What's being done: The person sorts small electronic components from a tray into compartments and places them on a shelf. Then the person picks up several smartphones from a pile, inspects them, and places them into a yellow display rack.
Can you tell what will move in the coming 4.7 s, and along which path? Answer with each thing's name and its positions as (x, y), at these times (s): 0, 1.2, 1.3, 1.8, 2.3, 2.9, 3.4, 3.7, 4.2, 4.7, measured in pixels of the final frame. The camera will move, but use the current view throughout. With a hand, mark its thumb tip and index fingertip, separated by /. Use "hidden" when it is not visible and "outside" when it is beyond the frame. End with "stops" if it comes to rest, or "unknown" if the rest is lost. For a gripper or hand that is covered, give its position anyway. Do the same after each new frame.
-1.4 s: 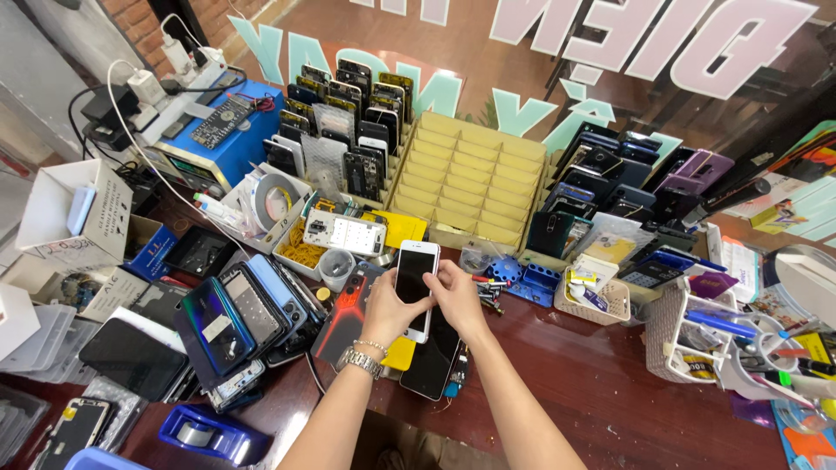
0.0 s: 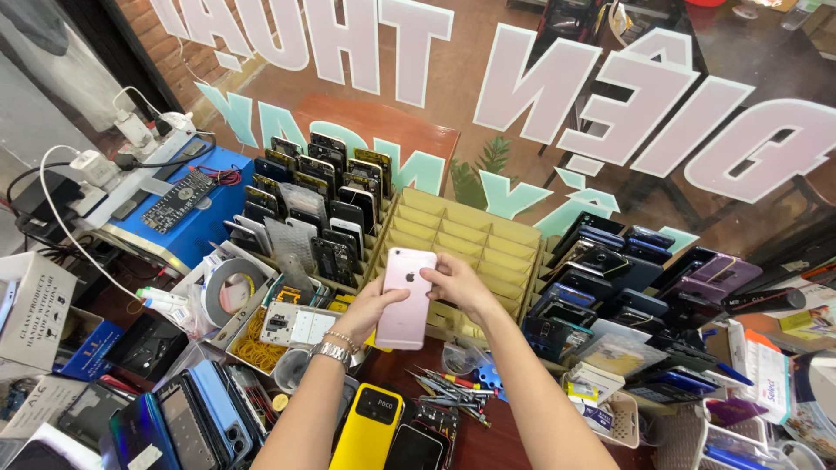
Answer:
rose gold iPhone: (406, 298) (427, 195) stops
left hand: (404, 291)/(408, 279) (412, 217)/(406, 182) (415, 220)/(405, 184) (424, 219)/(409, 186) (424, 224)/(425, 194) (379, 298)/(388, 288) (378, 356)/(385, 348) (360, 389)/(356, 388) (363, 447)/(339, 422) (358, 447)/(336, 424)
right hand: (424, 271)/(422, 268) (439, 199)/(444, 198) (441, 200)/(445, 198) (432, 212)/(450, 192) (441, 243)/(448, 228) (394, 297)/(393, 283) (406, 354)/(403, 343) (407, 389)/(409, 382) (395, 397)/(399, 382) (390, 394)/(398, 384)

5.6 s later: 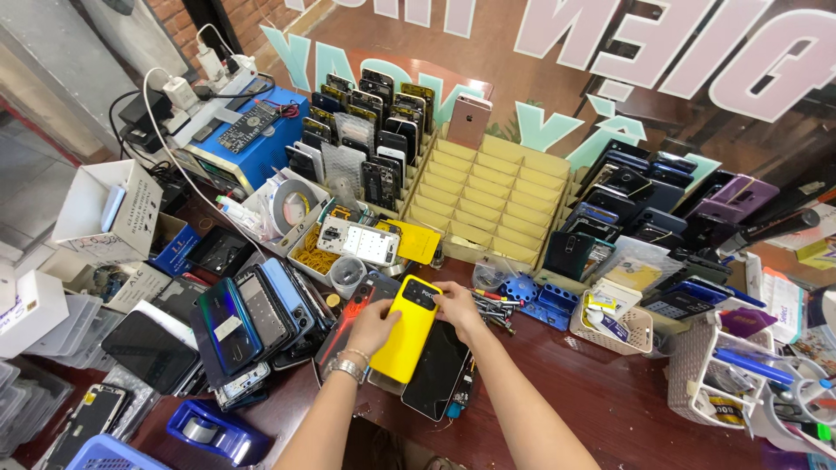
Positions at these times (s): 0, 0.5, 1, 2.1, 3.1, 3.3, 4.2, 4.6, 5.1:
yellow POCO phone: (406, 329) (407, 339) (407, 346) stops
black and red phone: (353, 315) (370, 307) (363, 312) (401, 267) (425, 299) (425, 301) (439, 284) (420, 263) (436, 200)
left hand: (400, 309)/(398, 300) (380, 325)/(349, 298) (374, 322)/(355, 298) (382, 252)/(405, 248) (409, 265)/(414, 255) (409, 268)/(416, 257) (417, 261)/(437, 260) (407, 238)/(414, 236) (421, 215)/(414, 205)
right hand: (435, 297)/(432, 288) (424, 305)/(426, 286) (400, 312)/(407, 290) (388, 285)/(424, 247) (421, 285)/(428, 265) (423, 288)/(428, 269) (421, 279)/(443, 256) (432, 269)/(429, 263) (448, 220)/(449, 208)

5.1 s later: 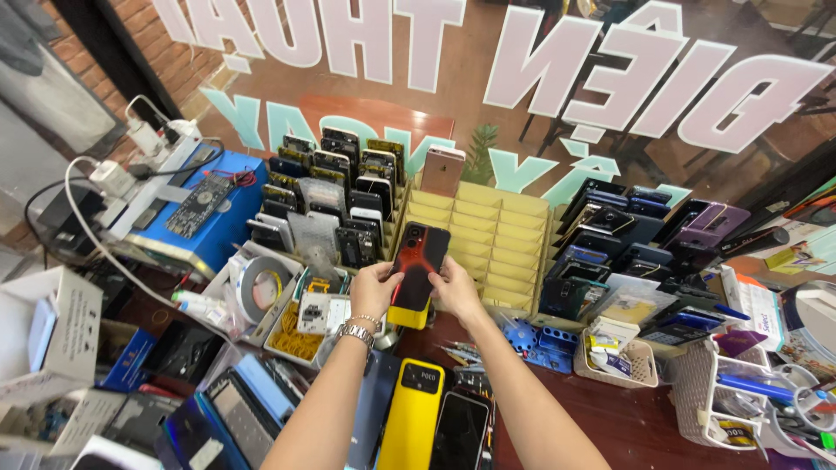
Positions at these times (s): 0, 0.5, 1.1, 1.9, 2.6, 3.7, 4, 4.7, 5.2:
black and red phone: (418, 265) (438, 198) (436, 187) (438, 188) (438, 174) stops
dark blue phone: (376, 402) (376, 402) (376, 402) (376, 402) (376, 402) (375, 390) (376, 392) (365, 395) (383, 370)
left hand: (401, 275)/(391, 265) (413, 221)/(414, 197) (415, 221)/(412, 194) (429, 218)/(413, 185) (401, 279)/(402, 269) (369, 394)/(352, 384) (382, 406)/(350, 391) (361, 381)/(357, 373) (366, 362)/(373, 354)
right hand: (430, 275)/(428, 262) (452, 211)/(459, 207) (446, 200)/(451, 192) (443, 216)/(459, 204) (411, 281)/(418, 263) (420, 374)/(418, 362) (398, 389)/(395, 375) (392, 374)/(397, 351) (398, 355)/(389, 343)

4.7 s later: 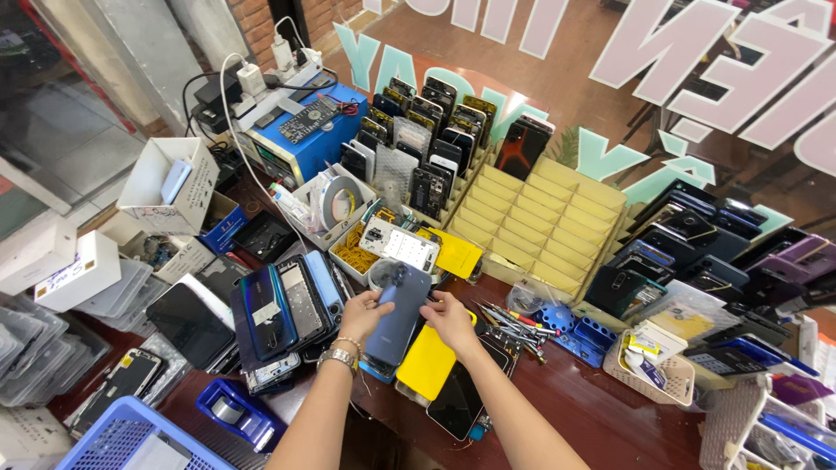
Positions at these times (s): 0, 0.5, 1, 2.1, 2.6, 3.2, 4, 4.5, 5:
yellow POCO phone: (430, 358) (430, 358) (430, 358) (430, 358) (430, 358) (430, 358) (425, 348) (421, 337) (420, 315)
dark blue phone: (397, 313) (421, 291) (457, 257) (513, 157) (510, 166) (513, 154) stops
left hand: (395, 306)/(393, 299) (407, 283)/(414, 281) (438, 254)/(435, 246) (484, 172)/(492, 157) (481, 192)/(480, 174) (450, 230)/(457, 228) (420, 328)/(412, 324) (415, 328)/(409, 323) (409, 305)/(416, 301)
right hand: (423, 309)/(433, 293) (436, 290)/(430, 279) (471, 262)/(472, 255) (525, 172)/(527, 170) (515, 190)/(524, 187) (462, 242)/(464, 235) (464, 312)/(467, 305) (455, 305)/(455, 294) (435, 306)/(431, 299)

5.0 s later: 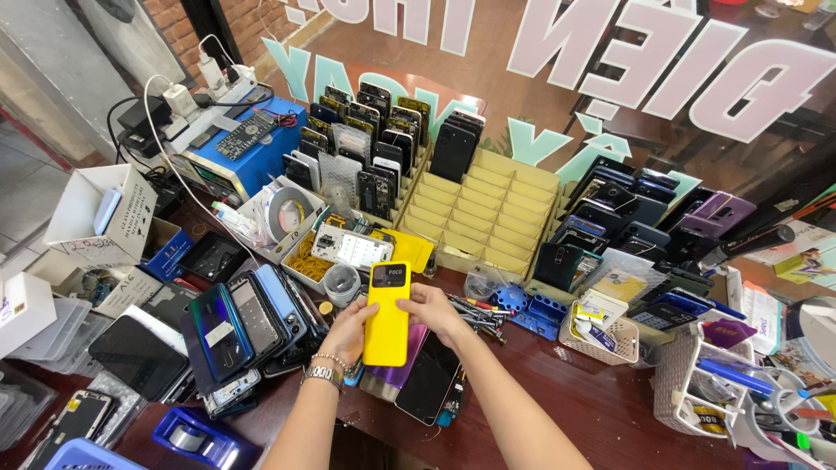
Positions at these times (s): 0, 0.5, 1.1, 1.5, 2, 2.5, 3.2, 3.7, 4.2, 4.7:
yellow POCO phone: (388, 313) (401, 282) (440, 222) (454, 173) (451, 175) (455, 177) (454, 162) stops
black iPhone: (368, 325) (368, 325) (368, 325) (368, 325) (368, 325) (368, 325) (368, 325) (370, 315) (364, 313) (373, 290)
left hand: (375, 305)/(382, 300) (388, 280)/(390, 271) (419, 219)/(421, 210) (431, 185)/(433, 165) (429, 192)/(431, 176) (426, 204)/(425, 189) (387, 247)/(393, 244) (381, 335)/(362, 300) (374, 297)/(371, 294) (360, 284)/(370, 278)
right hand: (400, 302)/(395, 296) (418, 276)/(413, 267) (455, 214)/(456, 208) (466, 171)/(469, 171) (462, 176)/(466, 175) (463, 191)/(476, 183) (418, 241)/(426, 231) (405, 281)/(411, 270) (400, 297)/(396, 292) (395, 286)/(392, 277)

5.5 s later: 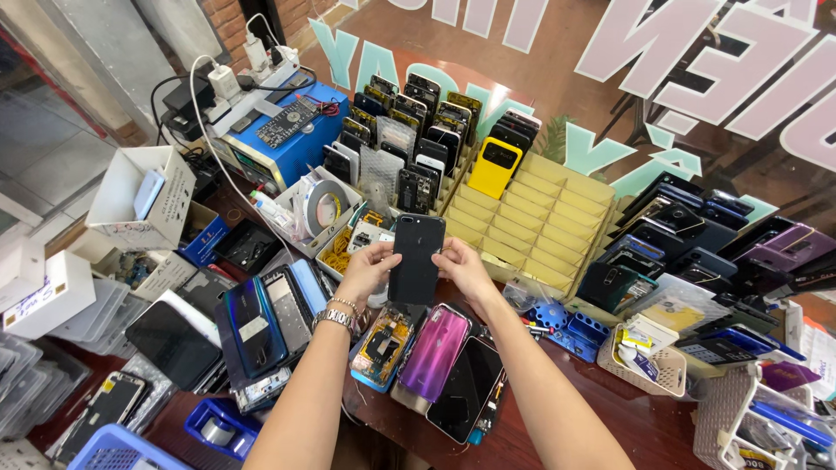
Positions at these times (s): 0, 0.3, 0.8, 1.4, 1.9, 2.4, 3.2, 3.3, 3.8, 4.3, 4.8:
black iPhone: (415, 260) (429, 242) (459, 212) (480, 189) (480, 193) (485, 182) stops
backless phone with exposed internals: (385, 345) (385, 345) (385, 345) (385, 345) (385, 345) (385, 345) (385, 345) (385, 345) (397, 328) (386, 338) (401, 306)
left hand: (398, 258)/(401, 251) (411, 237)/(415, 230) (443, 206)/(444, 199) (458, 192)/(462, 176) (455, 208)/(456, 184) (439, 222)/(443, 214) (396, 328)/(377, 318) (403, 339)/(378, 317) (404, 343)/(373, 304) (382, 316)/(374, 309) (393, 289)/(385, 283)
right hand: (433, 255)/(433, 253) (445, 236)/(445, 234) (476, 207)/(473, 206) (495, 192)/(494, 192) (489, 207)/(506, 199) (466, 217)/(475, 213) (422, 294)/(421, 291) (423, 298)/(422, 294) (432, 310)/(431, 306) (427, 308)/(425, 304) (418, 298)/(415, 297)

